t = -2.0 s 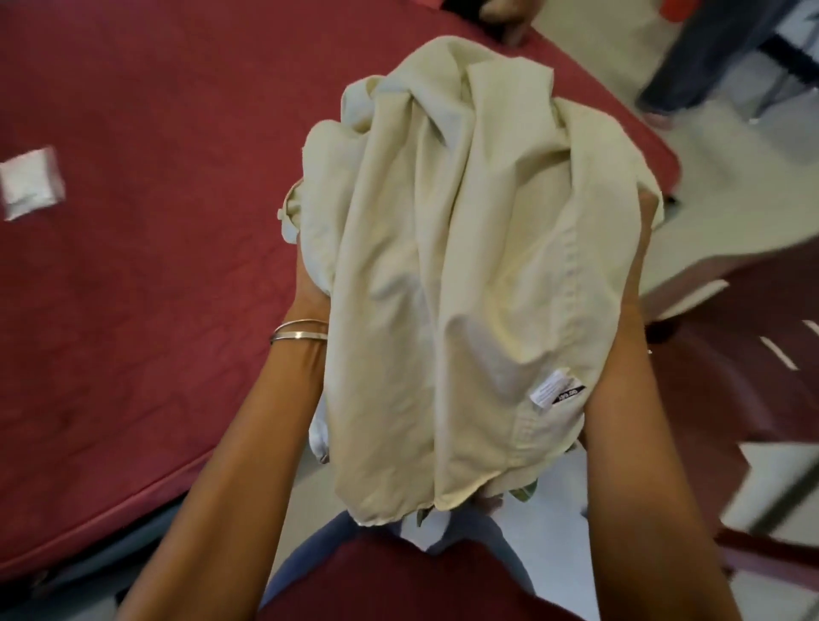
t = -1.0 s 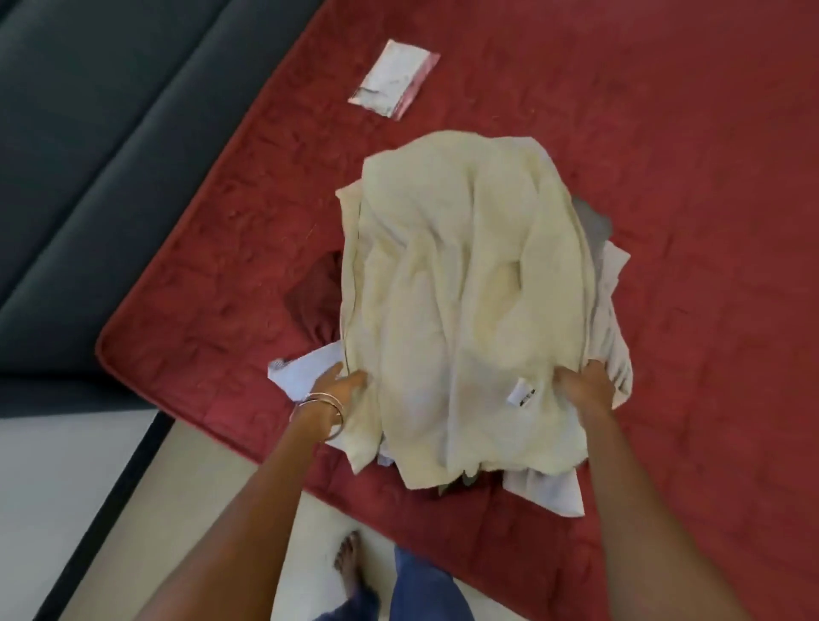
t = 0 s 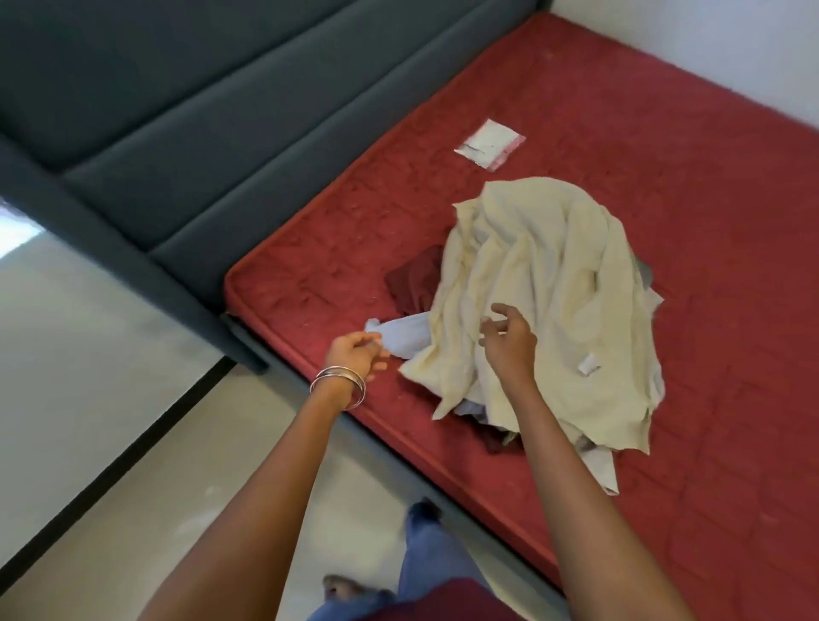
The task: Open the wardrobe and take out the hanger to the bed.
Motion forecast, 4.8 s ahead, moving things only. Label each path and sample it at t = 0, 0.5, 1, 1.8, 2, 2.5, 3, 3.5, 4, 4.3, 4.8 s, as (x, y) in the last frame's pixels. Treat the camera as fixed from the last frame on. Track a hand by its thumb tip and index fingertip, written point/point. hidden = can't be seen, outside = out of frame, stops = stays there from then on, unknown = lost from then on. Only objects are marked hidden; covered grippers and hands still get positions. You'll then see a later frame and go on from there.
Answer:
left hand: (377, 344)/(383, 339) outside unknown
right hand: (485, 319)/(488, 310) outside unknown

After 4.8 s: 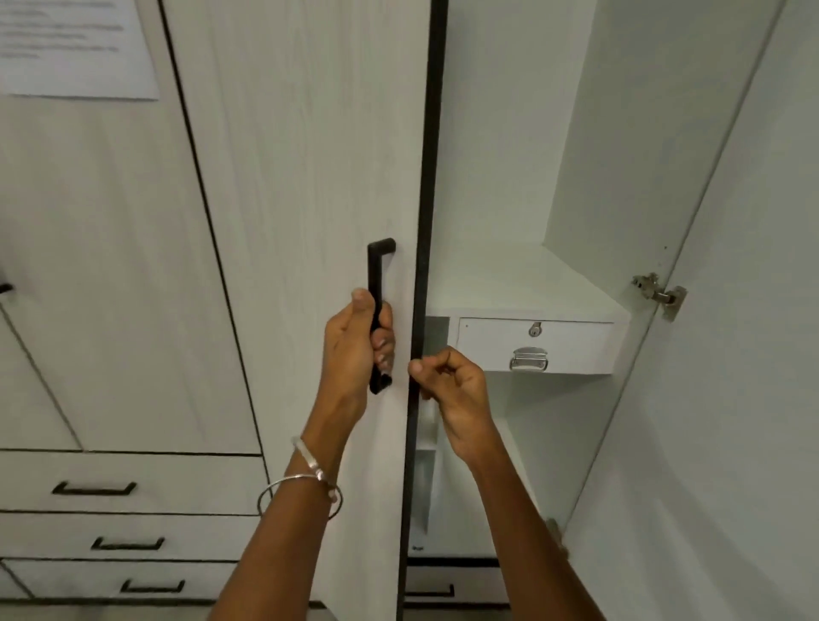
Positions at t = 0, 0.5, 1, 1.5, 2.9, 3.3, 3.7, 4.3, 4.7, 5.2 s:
wardrobe door with black handle: (326, 294) (219, 326) (176, 303) (166, 312) (166, 312) (166, 312) (166, 312) (166, 312) hidden hidden
bunch of plastic and wire hangers: hidden (333, 259) (333, 259) (333, 259) (350, 257) (362, 256) (374, 258) (391, 258) (471, 301) outside
left hand: (364, 288)/(393, 325) (83, 327)/(114, 394) outside (8, 282)/(34, 269) (341, 253)/(325, 249) (349, 258)/(338, 255) (353, 254)/(348, 257) (388, 245)/(384, 247) (464, 276)/(450, 276) outside
right hand: (407, 367)/(420, 373) (170, 464)/(204, 453) outside/(5, 489) (135, 384)/(140, 396) (343, 241)/(366, 258) (357, 245)/(370, 253) (373, 252)/(374, 256) (398, 259)/(400, 258) (476, 316)/(482, 311) outside

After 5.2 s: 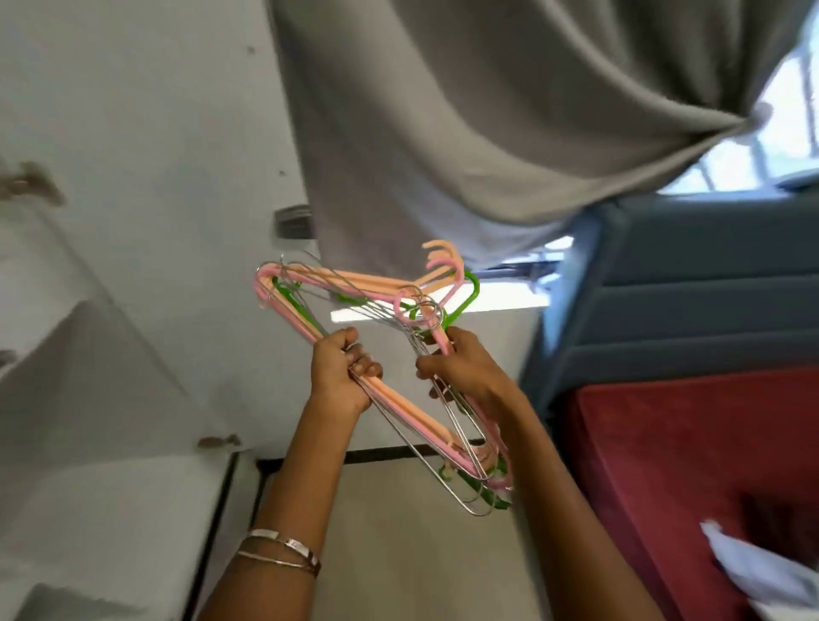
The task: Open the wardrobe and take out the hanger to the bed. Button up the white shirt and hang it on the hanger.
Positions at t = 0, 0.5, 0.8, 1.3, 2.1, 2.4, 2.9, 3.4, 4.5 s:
cream button-up shirt: (787, 612) (787, 612) (787, 612) (787, 612) (787, 612) outside outside outside outside
pile of assorted clothes: (768, 551) (768, 551) (768, 551) (768, 551) (768, 551) outside outside outside outside
bunch of plastic and wire hangers: (399, 359) (710, 492) (782, 514) (711, 444) (651, 410) stops
left hand: (360, 338)/(351, 345) (702, 449)/(716, 460) (780, 465)/(785, 473) (664, 410)/(669, 413) (675, 426)/(669, 422) (733, 504)/(703, 493) outside outside outside
right hand: (414, 370)/(422, 348) (762, 503)/(790, 498) outside (724, 451)/(733, 442) (729, 475)/(744, 473) outside outside outside outside

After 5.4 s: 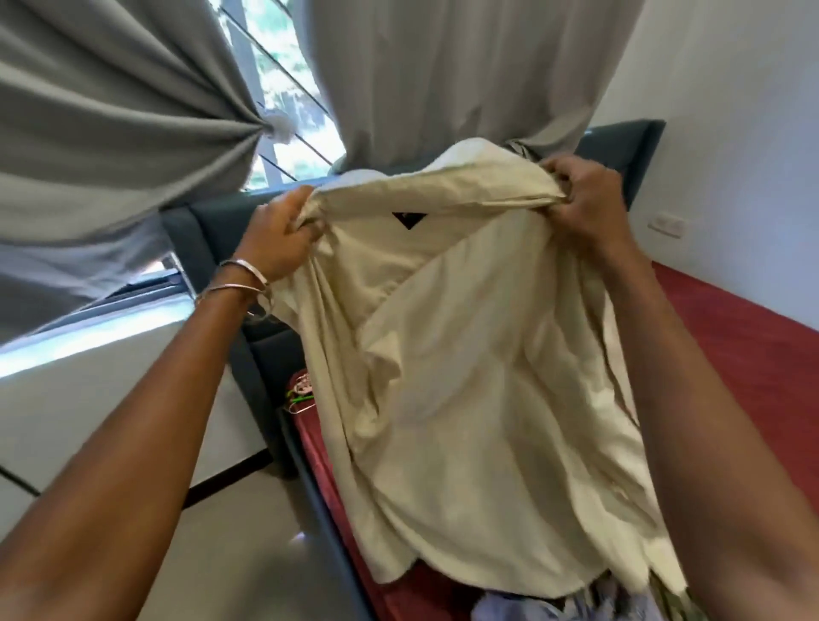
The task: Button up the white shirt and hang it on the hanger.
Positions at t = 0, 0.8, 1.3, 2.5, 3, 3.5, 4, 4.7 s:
cream button-up shirt: (480, 371) (303, 357) (296, 404) (375, 372) (373, 380) (383, 376) (408, 336) (428, 376)
left hand: (321, 222)/(321, 202) (203, 154)/(206, 155) (212, 237)/(222, 223) (298, 293)/(292, 249) (274, 276)/(265, 268) (295, 284)/(288, 276) (335, 260)/(336, 258) (413, 314)/(402, 294)
right hand: (528, 194)/(527, 183) (423, 226)/(425, 172) (404, 264)/(414, 273) (490, 179)/(502, 187) (485, 250)/(496, 242) (493, 300)/(493, 297) (483, 267)/(477, 270) (498, 328)/(502, 304)

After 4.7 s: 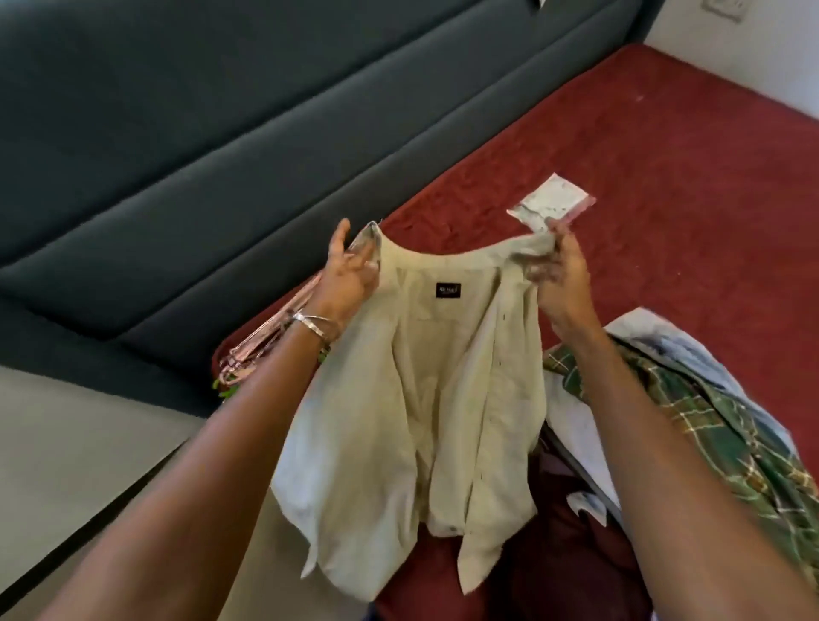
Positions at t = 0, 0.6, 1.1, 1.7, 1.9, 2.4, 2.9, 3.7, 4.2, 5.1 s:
cream button-up shirt: (429, 403) (420, 401) (415, 401) (410, 419) (419, 431) (430, 433) (428, 431) (422, 449) (425, 444) (426, 439)
left hand: (379, 272)/(351, 228) (321, 476)/(286, 449) (271, 457)/(261, 452) (451, 568)/(450, 518) outside (479, 555)/(484, 541) (483, 549)/(477, 549) (460, 570)/(463, 581) (462, 565)/(468, 567) (435, 559)/(427, 535)
right hand: (534, 275)/(541, 229) (448, 504)/(484, 501) (493, 519)/(492, 504) (504, 552)/(495, 519) (520, 579)/(509, 549) (525, 581)/(520, 588) (511, 562)/(514, 561) (471, 578)/(470, 563) (476, 572)/(470, 563) (508, 575)/(495, 558)

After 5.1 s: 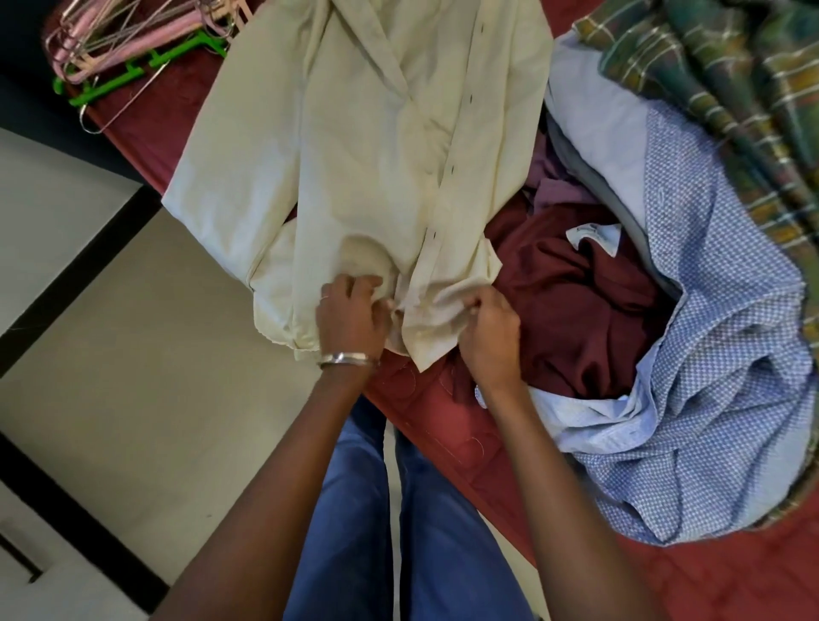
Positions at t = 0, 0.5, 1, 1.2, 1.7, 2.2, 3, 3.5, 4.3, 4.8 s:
cream button-up shirt: (377, 154) (365, 151) (361, 155) (353, 157) (375, 205) (375, 204) (371, 206) (370, 206) (379, 207) (378, 203)
left hand: (387, 304)/(380, 280) (232, 285)/(246, 259) (195, 352)/(192, 323) (213, 353)/(220, 323) (330, 332)/(335, 330) (358, 325)/(358, 323) (364, 331)/(365, 323) (354, 323)/(360, 304) (353, 261)/(358, 260) (370, 259)/(370, 263)
right hand: (477, 321)/(464, 304) (457, 310)/(453, 314) (439, 286)/(441, 268) (448, 306)/(453, 320) (409, 329)/(417, 334) (404, 327)/(404, 332) (384, 331)/(373, 329) (369, 334)/(371, 335) (368, 266)/(393, 256) (388, 268)/(389, 254)

